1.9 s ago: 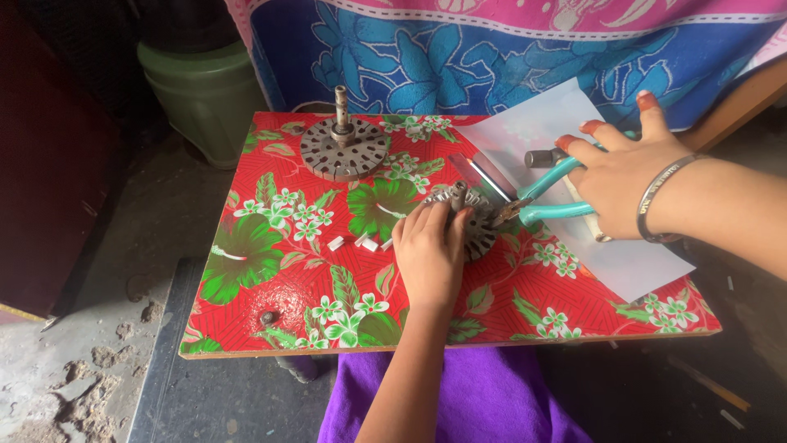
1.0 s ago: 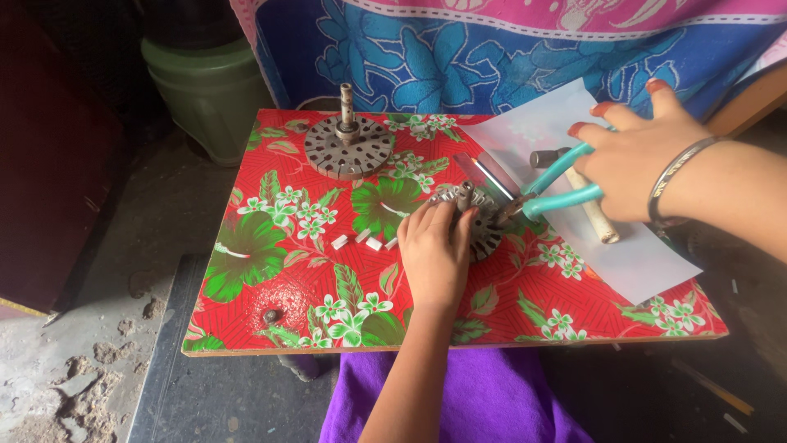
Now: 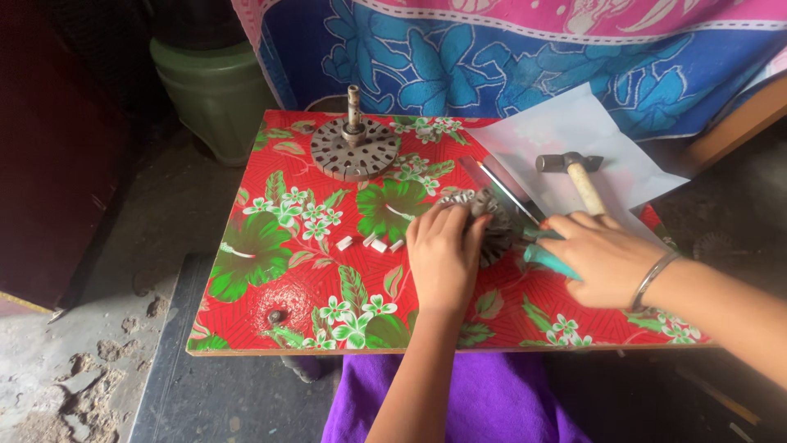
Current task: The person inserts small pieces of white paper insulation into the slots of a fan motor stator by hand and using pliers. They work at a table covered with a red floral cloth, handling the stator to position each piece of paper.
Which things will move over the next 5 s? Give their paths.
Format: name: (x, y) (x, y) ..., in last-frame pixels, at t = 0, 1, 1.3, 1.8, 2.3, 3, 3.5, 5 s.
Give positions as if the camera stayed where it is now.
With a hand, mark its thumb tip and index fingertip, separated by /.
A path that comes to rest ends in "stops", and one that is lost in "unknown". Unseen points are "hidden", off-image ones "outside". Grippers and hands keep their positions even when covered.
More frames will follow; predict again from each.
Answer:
teal-handled pliers: (544, 250) (547, 207) (549, 205) (557, 223) (557, 229) (558, 231) (562, 231) (504, 175)
left hand: (485, 218)/(468, 215) (492, 222)/(475, 215) (494, 222)/(476, 214) (507, 230)/(490, 216) (508, 230)/(490, 214) (508, 230)/(491, 214) (508, 230)/(492, 212) (514, 240)/(502, 216)
right hand: (577, 281)/(538, 243) (588, 220)/(569, 199) (591, 216)/(576, 197) (592, 227)/(595, 205) (591, 231)/(597, 217) (595, 233)/(603, 232) (600, 235)/(604, 241) (549, 180)/(541, 177)

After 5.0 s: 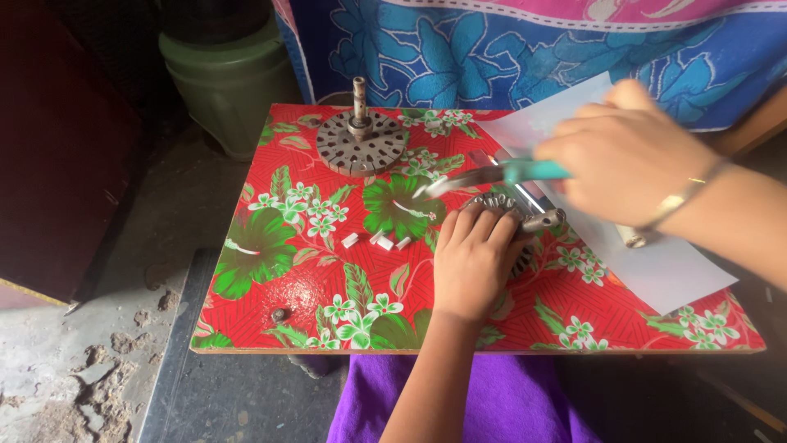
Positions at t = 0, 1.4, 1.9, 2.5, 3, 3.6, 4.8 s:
teal-handled pliers: (516, 172) (616, 207) stops
small white insulation paper piece: (435, 188) (420, 252) stops
small white insulation paper piece: hidden hidden (551, 232) (408, 253) stops
left hand: (527, 239)/(514, 214) (530, 240)/(517, 217) (531, 240)/(515, 217) (522, 251)/(522, 217) (518, 248)/(513, 222) (518, 246)/(514, 224) (505, 249)/(507, 230)
right hand: (566, 174)/(557, 171) (553, 251)/(556, 225) (559, 242)/(560, 226) (423, 197)/(442, 118) (585, 227)/(577, 213) (550, 234)/(537, 210) (524, 240)/(523, 226)

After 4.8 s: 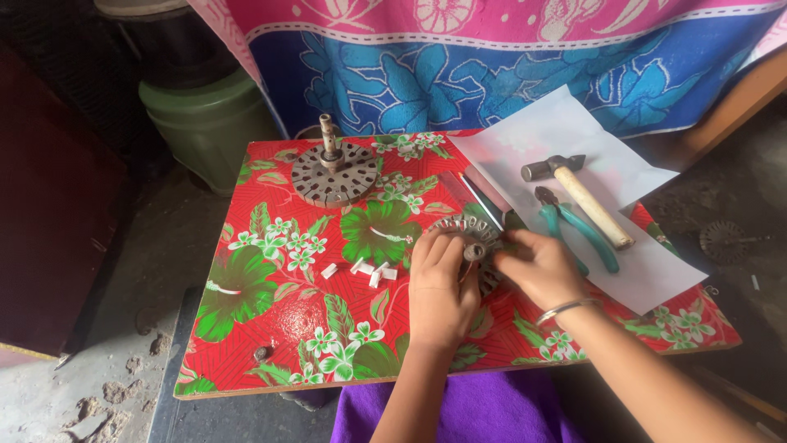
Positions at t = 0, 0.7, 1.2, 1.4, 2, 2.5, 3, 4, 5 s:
small white insulation paper piece: hidden hidden hidden (487, 250) (485, 249) (522, 231) (500, 220) (452, 196) (452, 196)
left hand: (472, 266)/(472, 247) (446, 235)/(445, 232) (427, 225)/(445, 239) (423, 228)/(442, 237) (418, 224)/(439, 238) (414, 230)/(432, 242) (420, 233)/(437, 222) (415, 236)/(433, 243) (414, 230)/(437, 238)
right hand: (496, 253)/(495, 238) (510, 261)/(493, 241) (499, 269)/(499, 246) (490, 270)/(493, 242) (487, 256)/(494, 244) (535, 239)/(542, 228) (400, 215)/(406, 196) (554, 319)/(543, 301) (493, 248)/(486, 231)

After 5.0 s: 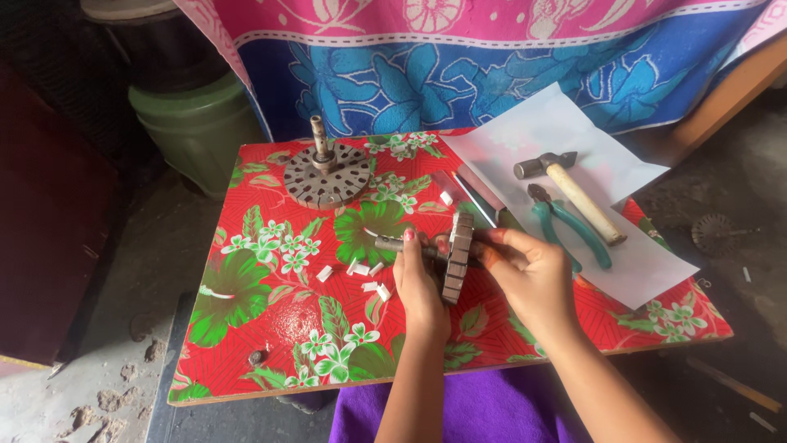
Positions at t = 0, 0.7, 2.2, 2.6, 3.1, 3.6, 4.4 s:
slotted metal fan stator with shaft: (457, 257) (457, 258) (497, 272) (504, 279) (512, 277) (505, 290) (514, 284)
small white insulation paper piece: hidden hidden (514, 264) (523, 231) (535, 187) (465, 208) (369, 236)
left hand: (406, 234)/(429, 242) (406, 235)/(424, 241) (473, 239)/(482, 254) (487, 243)/(489, 254) (496, 247)/(491, 254) (494, 254)/(490, 242) (499, 254)/(496, 254)
right hand: (484, 250)/(477, 234) (481, 251)/(482, 235) (518, 280)/(524, 259) (532, 281)/(541, 268) (554, 176)/(557, 168) (365, 226)/(376, 215) (542, 267)/(540, 258)

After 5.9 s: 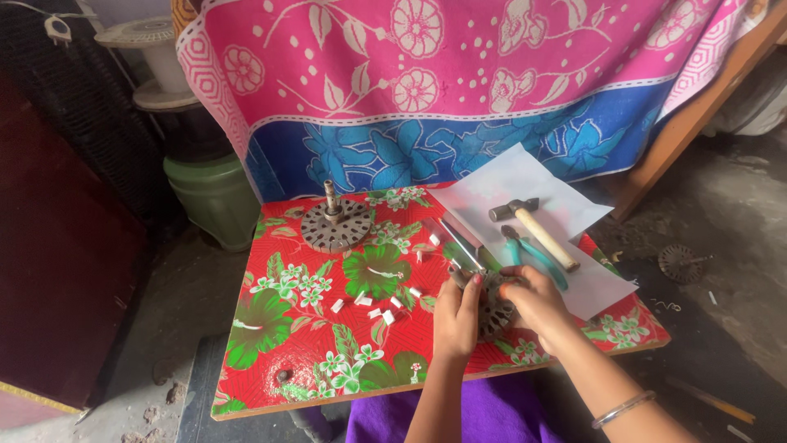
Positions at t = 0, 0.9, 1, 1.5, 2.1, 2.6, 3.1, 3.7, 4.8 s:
slotted metal fan stator with shaft: (489, 303) (481, 298) (483, 298) (461, 305) stops
small white insulation paper piece: hidden hidden hidden hidden hidden hidden (488, 277) (417, 271) (417, 271)
left hand: (475, 277)/(478, 286) (451, 268)/(464, 291) (433, 267)/(448, 283) (429, 284)/(445, 289) (426, 287)/(441, 295) stops
right hand: (504, 288)/(501, 274) (512, 311)/(504, 293) (513, 303)/(507, 284) (477, 288)/(477, 274) (476, 293)/(482, 279) (474, 292)/(481, 285) (496, 283)/(503, 277) (484, 261)/(480, 250) (475, 294)/(479, 283)

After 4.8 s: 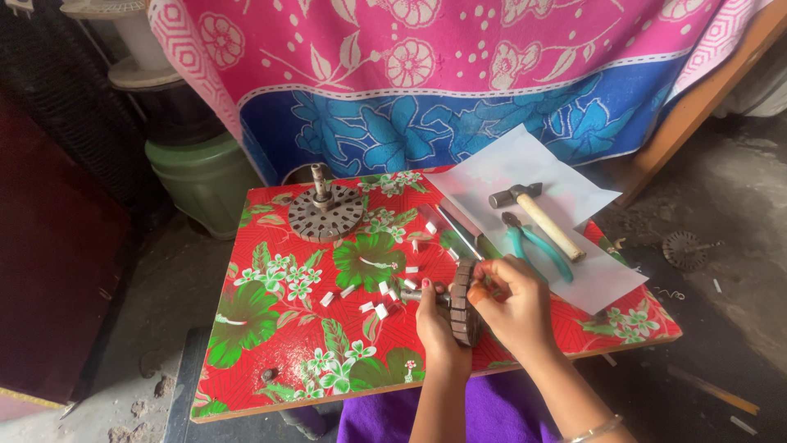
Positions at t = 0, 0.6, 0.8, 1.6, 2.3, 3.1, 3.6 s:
slotted metal fan stator with shaft: (462, 303) (459, 320) (462, 316) (466, 302) (479, 311) stops
left hand: (423, 283)/(440, 290) (428, 283)/(446, 275) (423, 282)/(440, 289) (425, 281)/(443, 287) (437, 276)/(453, 290) (453, 279)/(457, 286) (455, 281)/(457, 281)
right hand: (474, 287)/(479, 275) (436, 256)/(437, 242) (447, 260)/(442, 245) (482, 275)/(471, 256) (505, 280)/(479, 263) (492, 298)/(488, 282) (484, 296)/(492, 283)

